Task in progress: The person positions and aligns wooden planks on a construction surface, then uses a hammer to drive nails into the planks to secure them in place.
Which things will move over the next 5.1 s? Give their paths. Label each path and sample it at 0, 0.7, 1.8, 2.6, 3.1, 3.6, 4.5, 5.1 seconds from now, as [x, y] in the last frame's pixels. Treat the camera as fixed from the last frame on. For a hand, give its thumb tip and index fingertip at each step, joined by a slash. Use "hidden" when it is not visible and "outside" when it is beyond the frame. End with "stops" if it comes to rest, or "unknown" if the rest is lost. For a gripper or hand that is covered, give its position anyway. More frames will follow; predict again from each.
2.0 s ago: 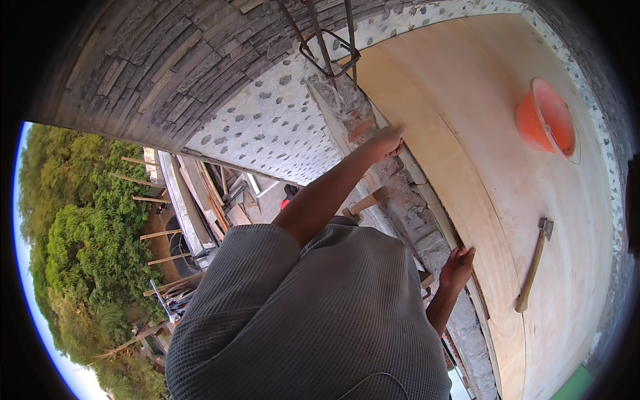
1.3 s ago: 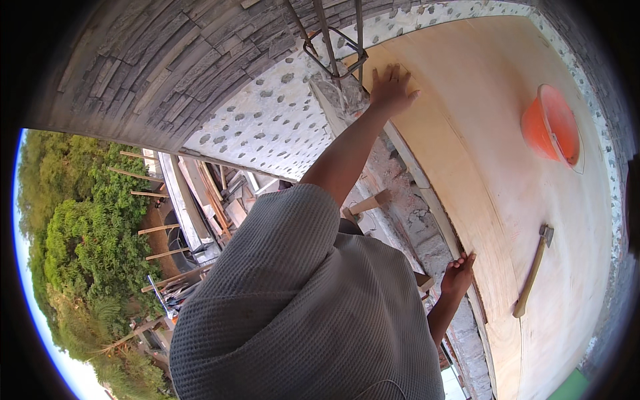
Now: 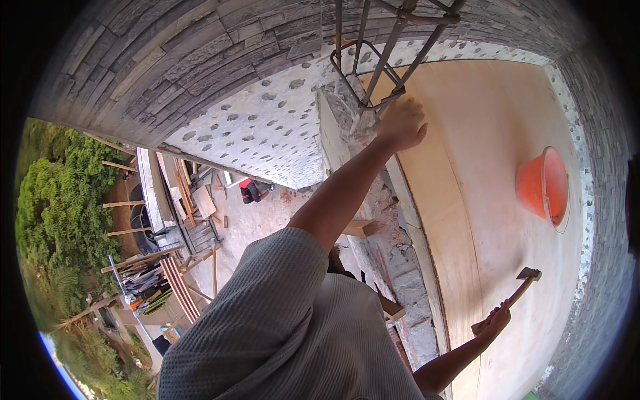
hatchet with wooden handle: [512, 299] [444, 145] [403, 113] [405, 119] [425, 115] [405, 116] [445, 343] [435, 372]
narrow plywood plank: [440, 215] [419, 181] [419, 181] [419, 181] [419, 181] [456, 209] [467, 255] [478, 283]
left hand: [425, 126]/[420, 115] [378, 202]/[381, 197] [295, 225]/[294, 228] [312, 218]/[313, 216] [417, 179]/[417, 156] [405, 175]/[413, 161] [431, 177]/[448, 164] [425, 221]/[451, 213]
right hand: [506, 300]/[498, 308] [439, 165]/[433, 168] [409, 137]/[415, 128] [411, 142]/[417, 139] [427, 127]/[437, 130] [406, 132]/[417, 132] [430, 328]/[425, 336] [434, 359]/[426, 359]

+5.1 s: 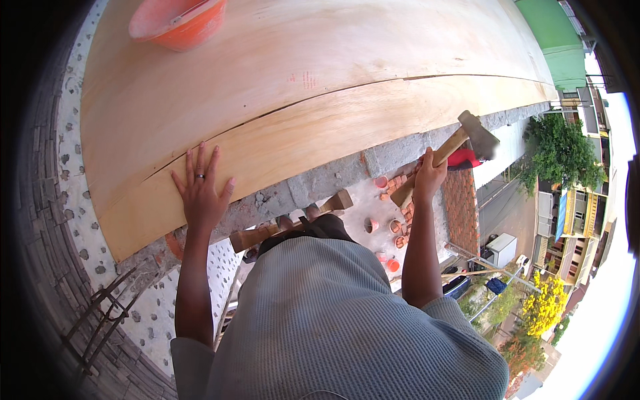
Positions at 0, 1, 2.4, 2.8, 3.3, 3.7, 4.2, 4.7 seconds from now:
hatchet with wooden handle: [446, 150] [445, 126] [434, 130] [429, 125] [423, 123] [427, 124] [382, 171] [402, 175]
narrow plywood plank: [270, 152] [276, 144] [275, 146] [279, 144] [289, 136] [274, 138] [275, 142] [268, 144]
left hand: [229, 178]/[216, 148] [221, 181]/[209, 150] [275, 183]/[272, 147] [270, 179]/[268, 142] [267, 178]/[263, 141] [273, 177]/[268, 139] [274, 178]/[269, 140] [280, 175]/[273, 137]
right hand: [427, 146]/[426, 155] [434, 116]/[431, 123] [420, 125]/[421, 135] [415, 121]/[415, 132] [410, 121]/[410, 132] [416, 123]/[415, 136] [387, 163]/[376, 172] [407, 159]/[395, 167]

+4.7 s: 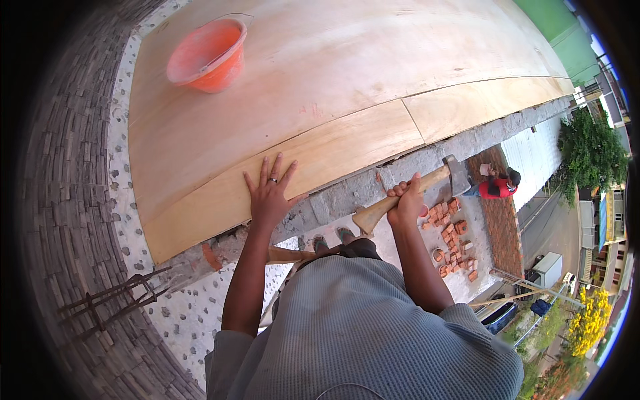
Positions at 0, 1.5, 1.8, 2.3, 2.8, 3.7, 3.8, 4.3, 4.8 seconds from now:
hatchet with wooden handle: [415, 189] [280, 160] [270, 161] [292, 178] [279, 188] [337, 160] [338, 159] [337, 169] [405, 147]
narrow plywood plank: [290, 168] [231, 204] [223, 211] [216, 210] [213, 209] [235, 193] [235, 192] [240, 197] [241, 198]
left hand: [303, 196]/[294, 162] [236, 197]/[211, 190] [239, 196]/[213, 188] [237, 200]/[215, 190] [236, 202]/[218, 192] [292, 206]/[276, 178] [293, 207]/[277, 178] [289, 202]/[273, 170] [276, 187]/[267, 164]
right hand: [418, 173]/[407, 182] [306, 156]/[314, 153] [306, 156]/[304, 152] [325, 183]/[322, 162] [318, 188]/[299, 166] [351, 177]/[354, 158] [351, 176]/[356, 160] [348, 180]/[360, 170] [402, 153]/[414, 157]

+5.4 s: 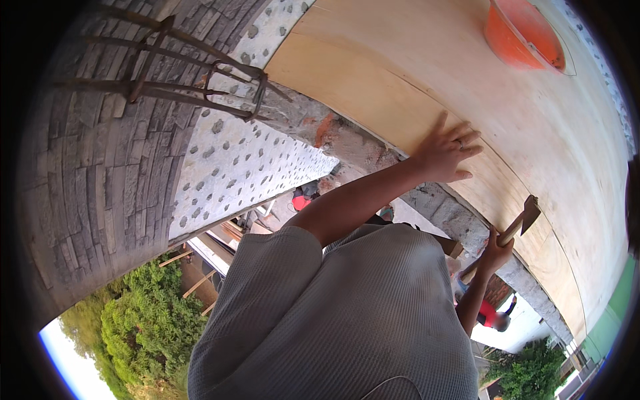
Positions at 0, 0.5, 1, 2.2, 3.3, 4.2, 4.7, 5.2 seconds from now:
hatchet with wooden handle: [508, 235] [504, 232] [558, 216] [561, 212] stops
narrow plywood plank: [410, 122] [448, 147] [455, 158] stops
left hand: [469, 175]/[480, 147] [468, 165]/[482, 139] [462, 161]/[477, 133] [469, 158]/[482, 132] [466, 204]/[486, 178] [451, 204]/[483, 175] unknown
right hand: [492, 227]/[498, 235] [489, 229]/[493, 239] [549, 219]/[551, 226] [469, 219]/[493, 182] [470, 218]/[495, 183] [471, 210]/[493, 177] [484, 192]/[507, 176] [483, 190]/[507, 175]

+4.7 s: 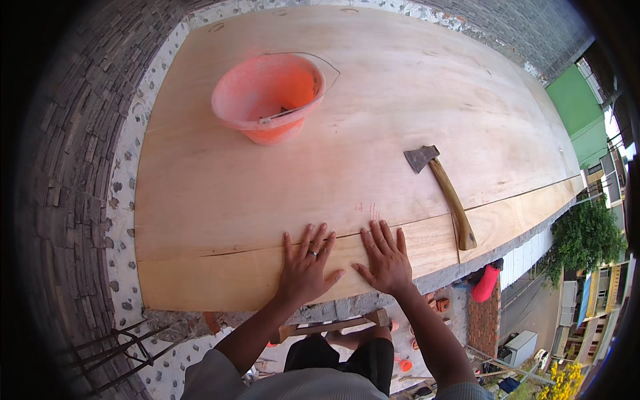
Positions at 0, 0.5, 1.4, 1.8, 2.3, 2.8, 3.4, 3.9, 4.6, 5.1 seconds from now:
orange bucket of nails: [268, 97] [268, 97] [268, 97] [268, 97] [268, 97] [268, 97] [225, 127] [479, 112] [510, 119] [510, 119]
right hand: [355, 264]/[366, 229] [355, 261]/[366, 227] [465, 191]/[479, 178] [461, 185]/[475, 174] [458, 189]/[473, 178] [458, 191]/[475, 178] [461, 192]/[478, 179] [455, 199]/[472, 185] [458, 194]/[473, 184] [481, 189]/[494, 186]

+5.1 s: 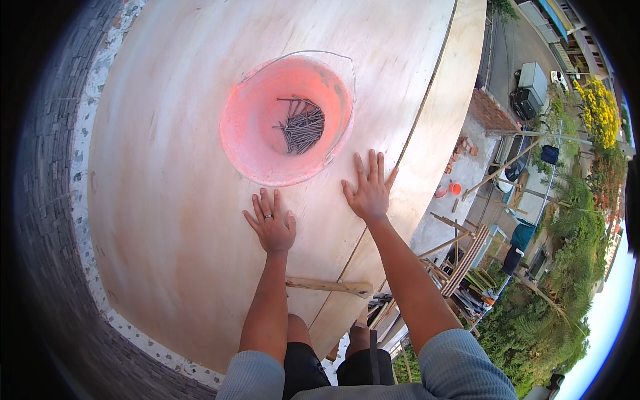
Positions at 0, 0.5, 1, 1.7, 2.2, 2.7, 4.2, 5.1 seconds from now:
left hand: [289, 213]/[276, 190] [252, 162]/[234, 145] [254, 127]/[234, 110] stops
right hand: [347, 181]/[359, 155] [357, 188]/[366, 161] [358, 189]/[368, 166] [386, 129]/[391, 120] [336, 152]/[334, 153] [321, 135]/[317, 140] [323, 152]/[321, 152] [318, 157]/[319, 159]

